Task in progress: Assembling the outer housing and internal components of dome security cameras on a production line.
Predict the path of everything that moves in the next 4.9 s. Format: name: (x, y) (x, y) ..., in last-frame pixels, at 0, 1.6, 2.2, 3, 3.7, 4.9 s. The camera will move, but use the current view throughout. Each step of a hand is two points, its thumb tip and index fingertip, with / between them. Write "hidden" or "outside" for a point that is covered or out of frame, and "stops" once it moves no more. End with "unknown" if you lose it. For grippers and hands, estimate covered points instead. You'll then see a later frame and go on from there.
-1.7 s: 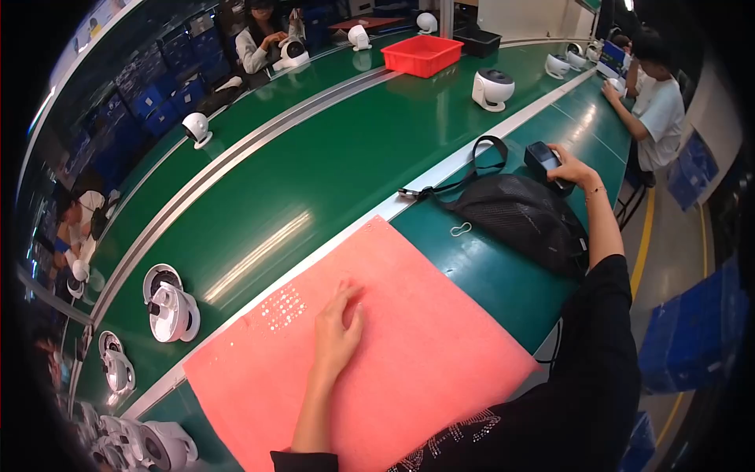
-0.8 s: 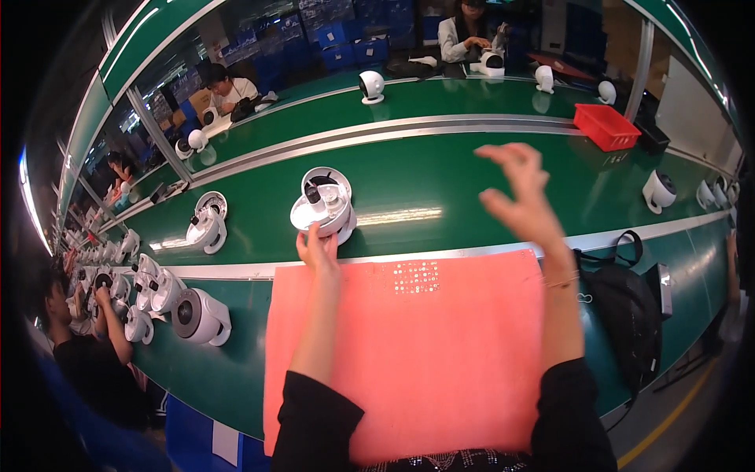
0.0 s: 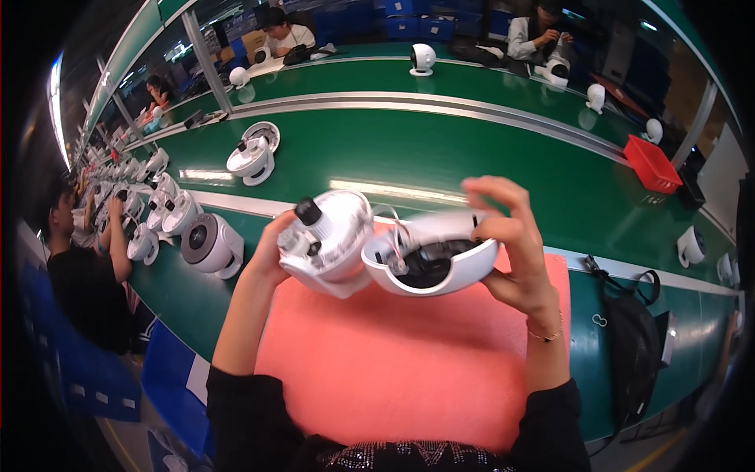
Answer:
white dome camera with black face: (375, 245) (364, 325) (366, 328) (373, 298) (406, 201) (539, 190)
white dome camera with black face: (254, 153) (254, 153) (254, 153) (254, 153) (254, 153) (354, 155)
left hand: (295, 208)/(322, 210) (356, 361)/(324, 361) (351, 358)/(316, 360) (370, 350)/(340, 267) (320, 213)/(353, 190) (339, 164)/(338, 165)
right hand: (464, 254)/(470, 231) (381, 355)/(380, 320) (374, 343)/(366, 303) (372, 334)/(382, 233) (382, 271)/(441, 183) (522, 188)/(567, 198)

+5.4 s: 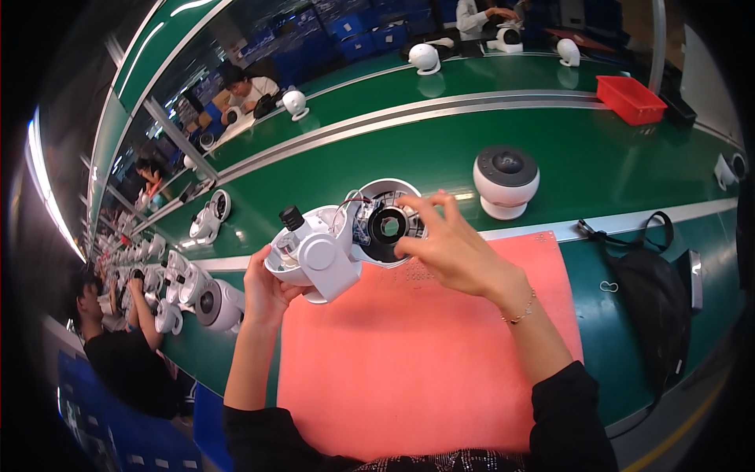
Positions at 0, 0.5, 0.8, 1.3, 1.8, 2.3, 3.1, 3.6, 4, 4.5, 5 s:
white dome camera with black face: (336, 242) (360, 330) (349, 380) (343, 376) (344, 375) (331, 375) (299, 350) (282, 312) (286, 264) (411, 190) (442, 175)
left hand: (265, 244)/(295, 244) (358, 296)/(372, 289) (396, 330)/(410, 319) (376, 414)/(355, 402) (375, 413)/(346, 414) (374, 409)/(343, 408) (367, 397)/(333, 333) (332, 364)/(315, 292) (256, 278)/(295, 232) (368, 232)/(380, 224) (412, 292)/(406, 264)
right hand: (431, 254)/(409, 251) (398, 334)/(369, 284) (370, 368)/(352, 337) (378, 361)/(388, 326) (368, 350)/(400, 333) (355, 348)/(378, 328) (356, 379)/(351, 310) (352, 333)/(350, 245) (340, 321)/(347, 222) (439, 192)/(439, 195) (423, 220)/(431, 218)

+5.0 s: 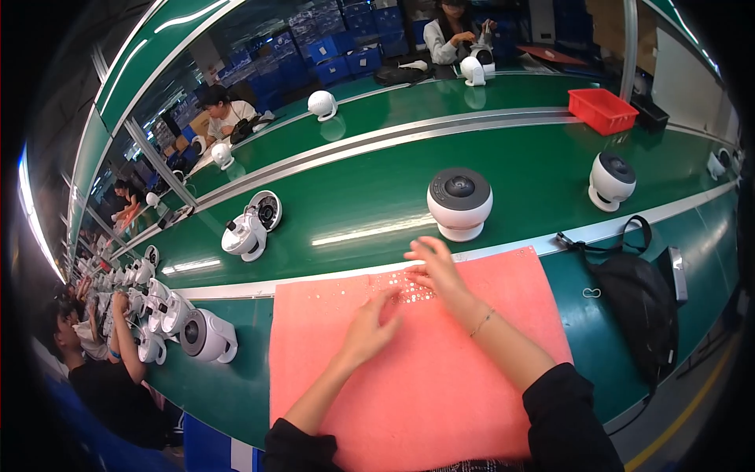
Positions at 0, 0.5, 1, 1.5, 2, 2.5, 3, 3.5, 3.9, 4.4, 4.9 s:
white dome camera with black face: (251, 227) (251, 227) (251, 227) (251, 227) (251, 227) (251, 227) (310, 212) (334, 226) (297, 274) (310, 382) (261, 392)
left hand: (406, 314)/(397, 287) (418, 303)/(411, 260) (393, 308)/(386, 264) (445, 305)/(433, 281) (450, 316)/(426, 267) (410, 277)/(369, 249) (307, 225)/(291, 234) (309, 242)/(322, 235) (232, 275)/(265, 268) (377, 347)/(392, 337) (324, 401)/(319, 400)
right hand: (413, 244)/(419, 241) (388, 291)/(399, 256) (370, 334)/(368, 267) (376, 300)/(364, 297) (380, 317)/(362, 329) (394, 274)/(381, 273) (395, 279)/(383, 272) (446, 256)/(410, 208) (441, 265)/(425, 268) (389, 346)/(375, 321) (380, 393)/(374, 365)

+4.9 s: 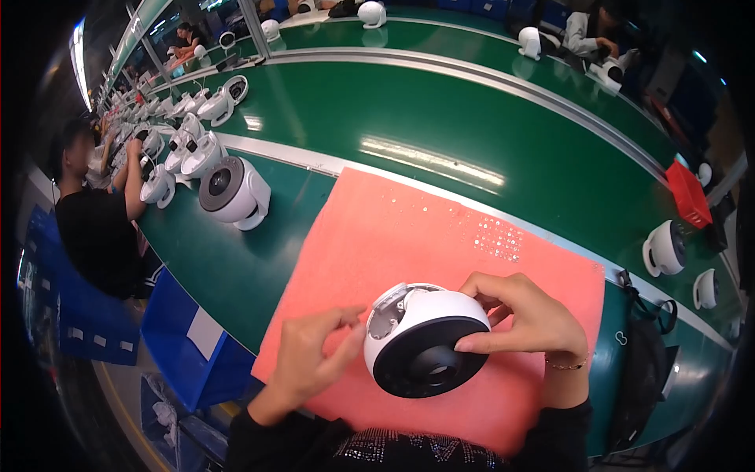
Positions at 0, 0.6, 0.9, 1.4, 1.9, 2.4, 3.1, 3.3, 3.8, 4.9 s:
white dome camera with black face: (426, 340) (423, 335) (426, 328) (416, 330) (418, 330) (414, 333) (419, 332) (428, 335) (470, 305) (472, 179)
left hand: (367, 328)/(355, 322) (386, 381)/(361, 347) (406, 420)/(408, 364) (401, 373)/(382, 339) (396, 368)/(350, 355) (394, 364)/(350, 349) (380, 355)/(340, 342) (391, 349)/(391, 329) (423, 347)/(403, 248) (371, 169)/(418, 137)
right hand: (457, 347)/(455, 311) (452, 334)/(468, 321) (463, 322)/(472, 310) (439, 317)/(472, 314) (450, 300)/(478, 305) (433, 369)/(411, 348) (431, 318)/(436, 265) (427, 303)/(431, 300) (433, 324)/(466, 251) (452, 264)/(518, 181)

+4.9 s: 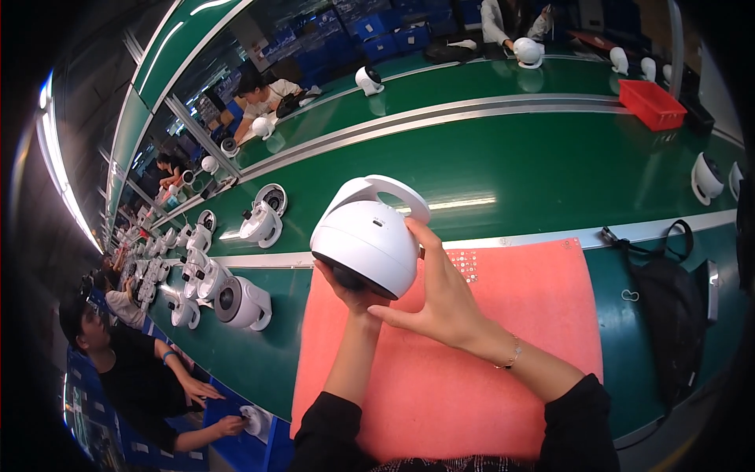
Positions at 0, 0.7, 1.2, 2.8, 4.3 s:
white dome camera with black face: (368, 240) (376, 240) (357, 273) (508, 194) (568, 189)
white dome camera with black face: (264, 216) (264, 216) (264, 216) (264, 216) (375, 218)
left hand: (307, 260)/(343, 217) (336, 250)/(354, 225) (302, 262)/(350, 231) (394, 249)/(405, 244) (303, 231)/(320, 231)
right hand: (379, 310)/(407, 222) (394, 288)/(420, 211) (396, 318)/(398, 244) (546, 181)/(515, 191) (452, 248)/(427, 215)

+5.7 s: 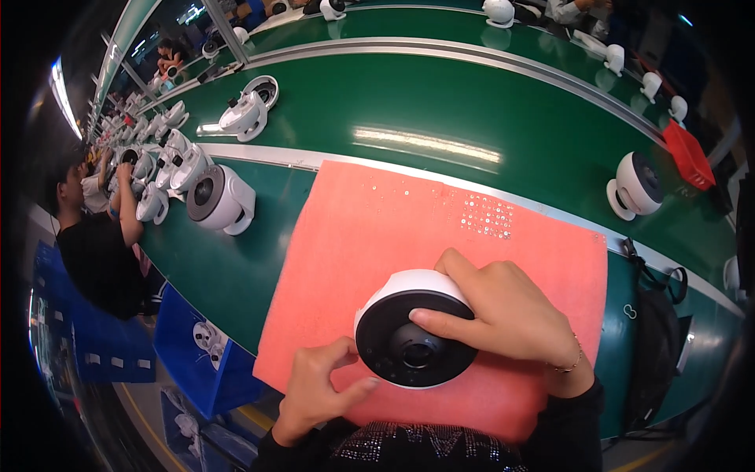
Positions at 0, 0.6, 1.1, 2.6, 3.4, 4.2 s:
white dome camera with black face: (415, 328) (407, 336) (410, 339) (354, 327) (316, 272) (324, 169)
left hand: (372, 369)/(361, 352) (389, 379)/(362, 368) (385, 379)/(358, 374) (353, 350)/(318, 355) (342, 335)/(328, 269) (259, 172)/(313, 144)
right hand: (415, 319)/(444, 289) (411, 303)/(451, 294) (409, 292)/(439, 291) (383, 359)/(383, 313) (336, 312)/(356, 236) (337, 246)/(397, 140)

